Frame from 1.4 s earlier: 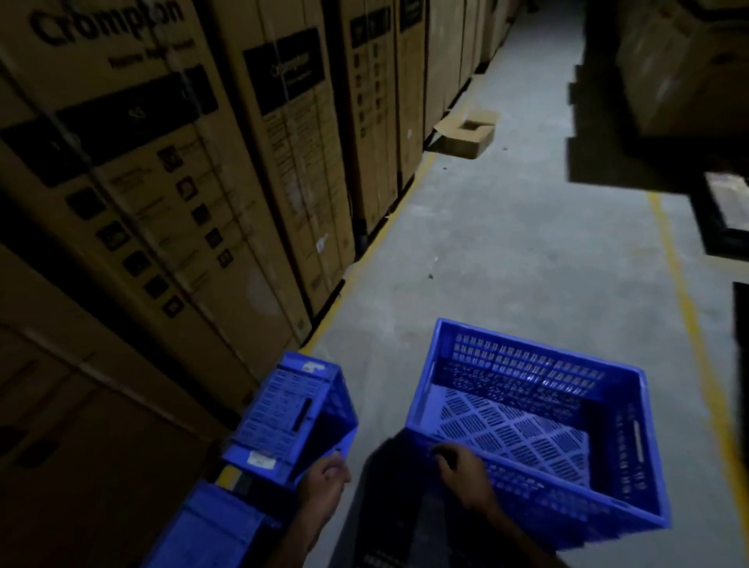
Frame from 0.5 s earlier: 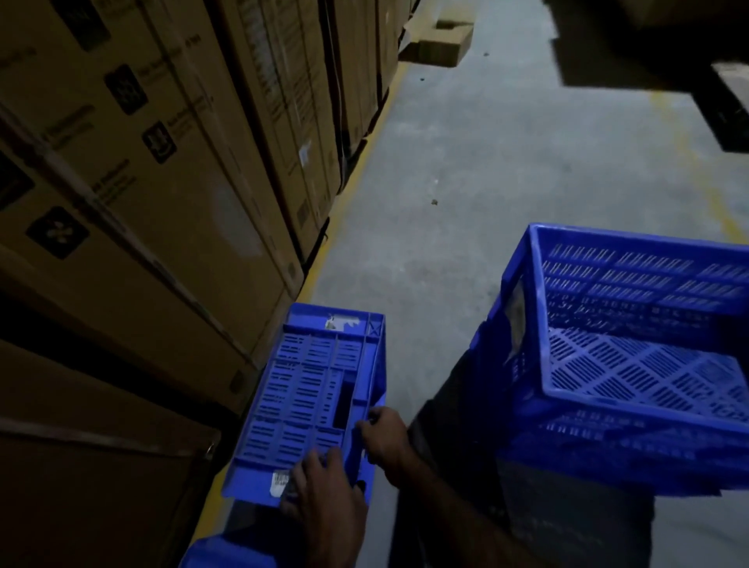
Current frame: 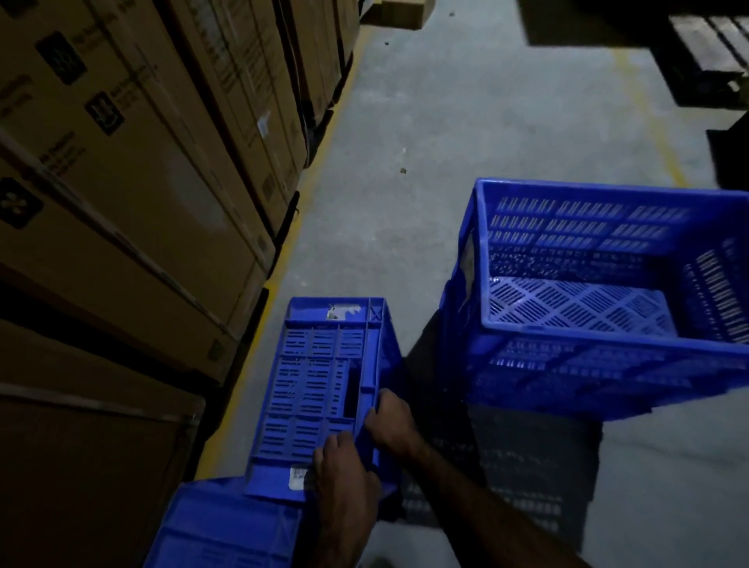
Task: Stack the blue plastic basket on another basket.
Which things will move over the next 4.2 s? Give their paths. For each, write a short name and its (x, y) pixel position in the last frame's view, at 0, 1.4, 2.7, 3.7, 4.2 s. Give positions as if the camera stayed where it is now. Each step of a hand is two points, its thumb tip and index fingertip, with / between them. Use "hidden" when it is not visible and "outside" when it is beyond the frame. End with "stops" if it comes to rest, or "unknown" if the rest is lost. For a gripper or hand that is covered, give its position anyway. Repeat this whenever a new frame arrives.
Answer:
blue plastic basket: (328, 398) outside outside outside hidden
left hand: (368, 463)/(353, 435) outside outside outside outside
right hand: (371, 412)/(373, 406) outside outside outside unknown

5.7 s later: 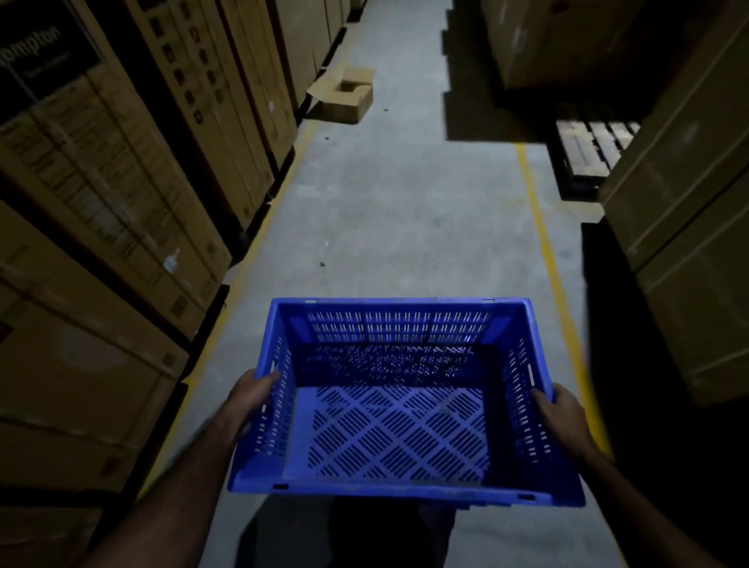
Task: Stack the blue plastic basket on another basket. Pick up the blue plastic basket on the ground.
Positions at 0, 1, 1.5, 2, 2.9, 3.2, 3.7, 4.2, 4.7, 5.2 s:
blue plastic basket: (404, 404) (400, 400) (399, 405) (400, 403) (401, 412) (403, 422) (397, 470) (397, 299) stops
left hand: (279, 372)/(277, 382) (288, 371)/(285, 376) (289, 373)/(285, 379) (292, 372)/(289, 376) (282, 399)/(259, 398) (278, 413)/(255, 411) (241, 513)/(248, 509) outside outside outside
right hand: (533, 393)/(532, 394) (523, 395)/(524, 395) (525, 402)/(532, 404) (526, 412)/(538, 409) (517, 430)/(539, 420) (516, 437)/(535, 423) (499, 485)/(500, 464) outside outside outside

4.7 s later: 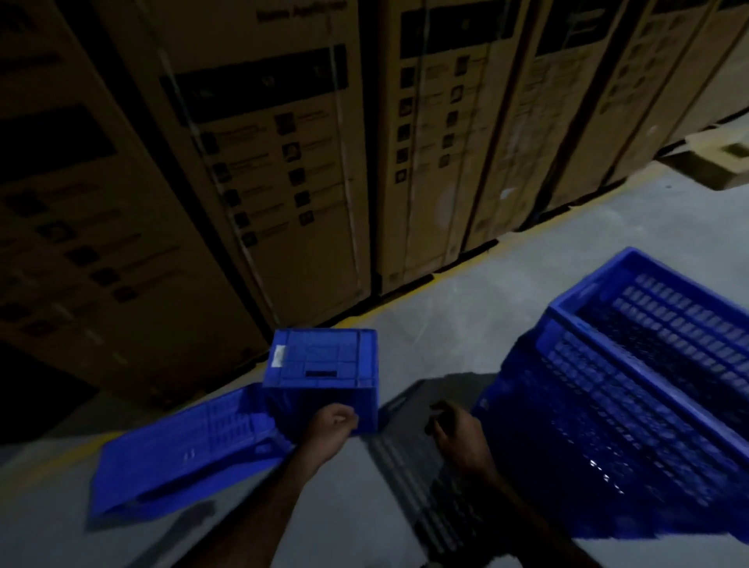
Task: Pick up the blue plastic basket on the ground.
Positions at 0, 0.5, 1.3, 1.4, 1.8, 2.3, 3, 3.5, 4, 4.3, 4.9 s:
blue plastic basket: (322, 377) (322, 377) (326, 381) (327, 380) (329, 384) (378, 424) (386, 442) (389, 445) (383, 544) (367, 562) (345, 529)
left hand: (355, 425)/(357, 420) (325, 403)/(325, 402) (321, 384)/(321, 380) (323, 383)/(320, 381) (327, 390)/(326, 386) (362, 432)/(365, 425) (362, 469)/(369, 456) (353, 472)/(363, 461) (346, 552)/(361, 541) outside/(357, 549) (304, 463)/(314, 452)
right hand: (434, 422)/(429, 412) (372, 396)/(373, 385) (355, 381)/(348, 380) (354, 382)/(349, 377) (355, 385)/(353, 380) (393, 445)/(391, 439) (385, 476)/(382, 473) (373, 477)/(371, 475) outside/(377, 564) outside outside

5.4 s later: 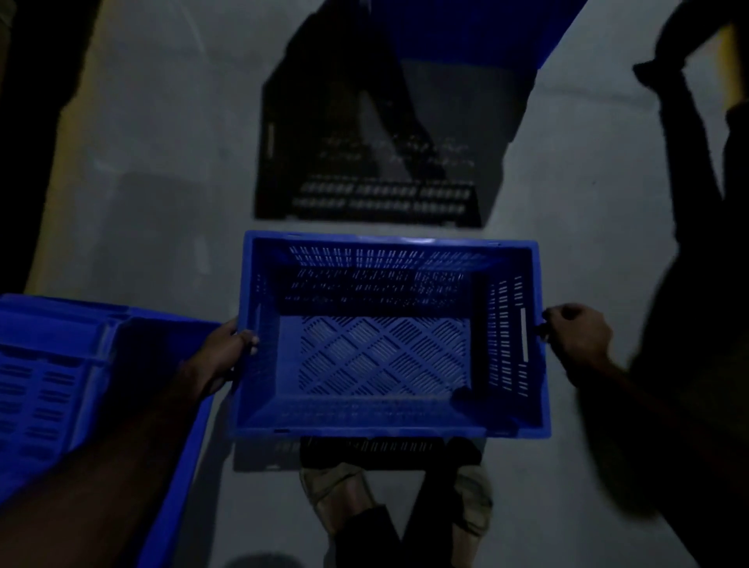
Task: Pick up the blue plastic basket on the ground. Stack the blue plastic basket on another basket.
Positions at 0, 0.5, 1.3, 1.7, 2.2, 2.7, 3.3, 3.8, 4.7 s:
left hand: (246, 331)/(257, 326) (262, 320)/(260, 324) unknown
right hand: (550, 312)/(543, 319) (522, 327)/(529, 340) unknown

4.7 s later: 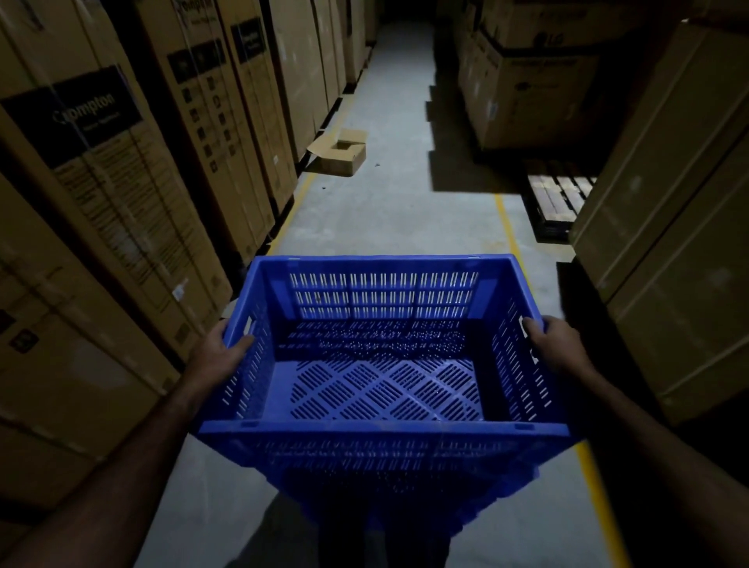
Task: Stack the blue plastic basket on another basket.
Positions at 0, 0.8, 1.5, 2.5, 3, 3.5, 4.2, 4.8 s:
blue plastic basket: (386, 361) (385, 361) (386, 357) (356, 405) (356, 405) hidden hidden hidden
left hand: (251, 331)/(243, 322) (234, 325)/(238, 329) (235, 324)/(239, 329) (173, 500)/(185, 499) outside unknown
right hand: (525, 317)/(526, 332) (526, 320)/(538, 336) (526, 319)/(540, 335) (418, 468)/(409, 465) outside unknown

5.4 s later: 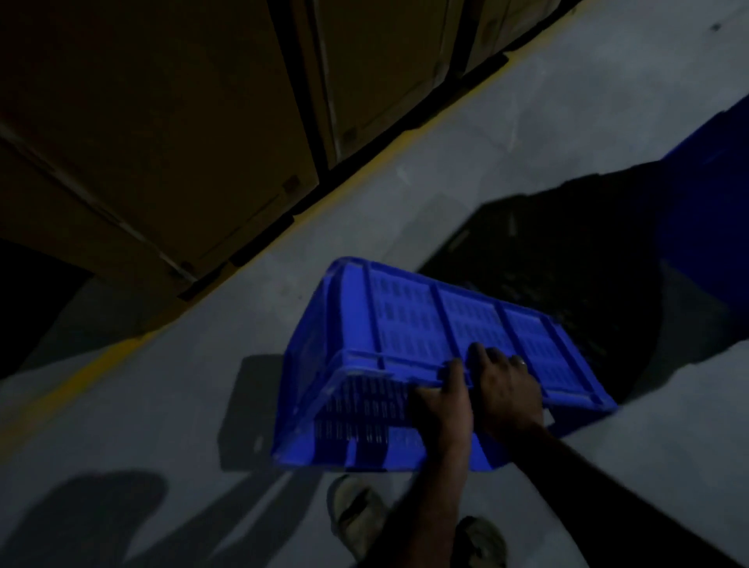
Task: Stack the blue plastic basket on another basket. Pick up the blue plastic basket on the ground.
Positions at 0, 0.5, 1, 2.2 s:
blue plastic basket: (427, 365) (516, 356) (566, 325) (625, 370)
left hand: (454, 357)/(453, 372) (468, 350)/(453, 305) (607, 343)/(616, 319) (619, 454)/(641, 418)
right hand: (464, 378)/(475, 340) (596, 402)/(600, 351) (670, 416)/(668, 407) outside

